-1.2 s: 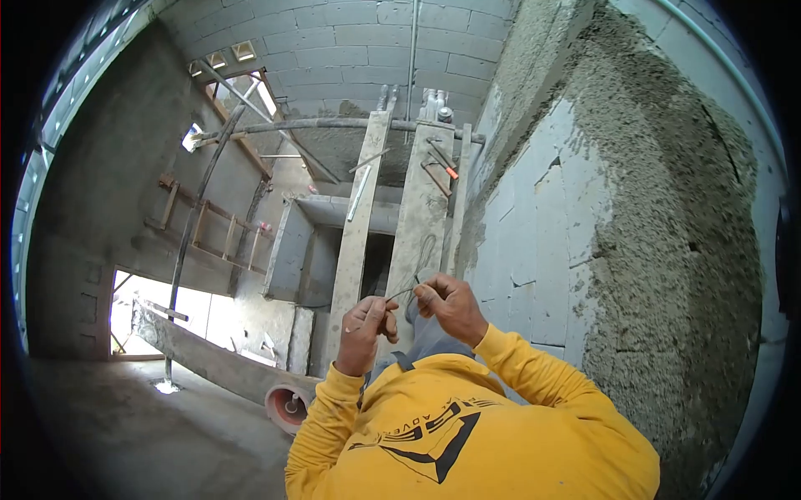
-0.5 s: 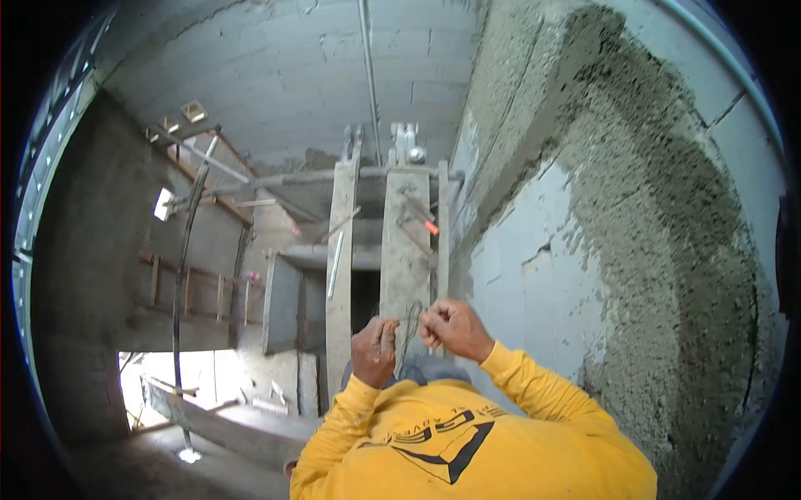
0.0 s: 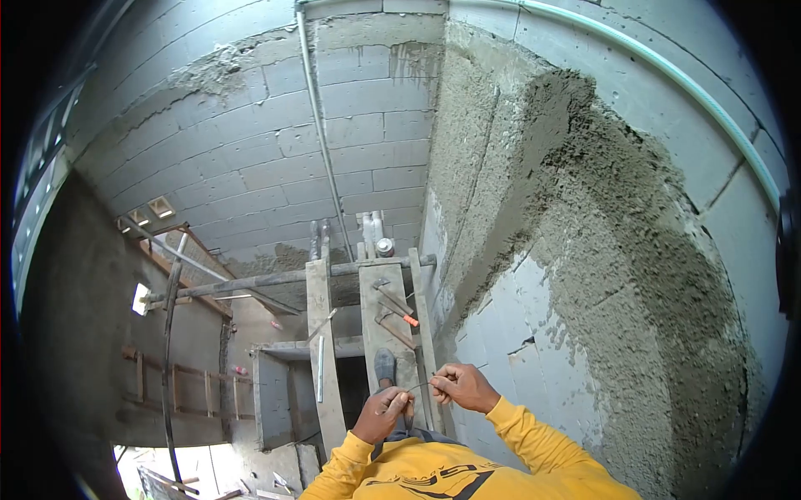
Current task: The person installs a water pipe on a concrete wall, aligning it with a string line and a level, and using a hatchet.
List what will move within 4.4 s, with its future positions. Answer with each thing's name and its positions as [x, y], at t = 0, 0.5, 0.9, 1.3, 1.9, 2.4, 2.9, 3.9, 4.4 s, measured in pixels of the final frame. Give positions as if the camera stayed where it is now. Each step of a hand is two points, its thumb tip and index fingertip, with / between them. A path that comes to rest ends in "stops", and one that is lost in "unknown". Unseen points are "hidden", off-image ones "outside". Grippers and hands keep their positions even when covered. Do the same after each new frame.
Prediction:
wooden-handled hatchet with broad steel blade: [389, 295] [389, 295] [389, 295] [389, 295] [385, 288] [422, 233] [492, 121] [538, 10] outside
thin bent tie wire: [419, 386] [361, 322] [369, 335] [361, 338] [360, 326] [354, 281] hidden hidden hidden
left hand: [403, 394]/[409, 399] [362, 322]/[363, 324] [370, 333]/[370, 340] [361, 337]/[363, 343] [362, 325]/[364, 331] [354, 279]/[356, 284] [389, 127]/[386, 134] [497, 9]/outside [500, 4]/outside
right hand: [434, 379]/[435, 385] [443, 294]/[445, 298] [417, 307]/[421, 310] [407, 315]/[411, 309] [399, 298]/[404, 291] [415, 230]/[423, 226] [462, 114]/[471, 116] [502, 6]/[515, 10] [510, 5]/[515, 7]

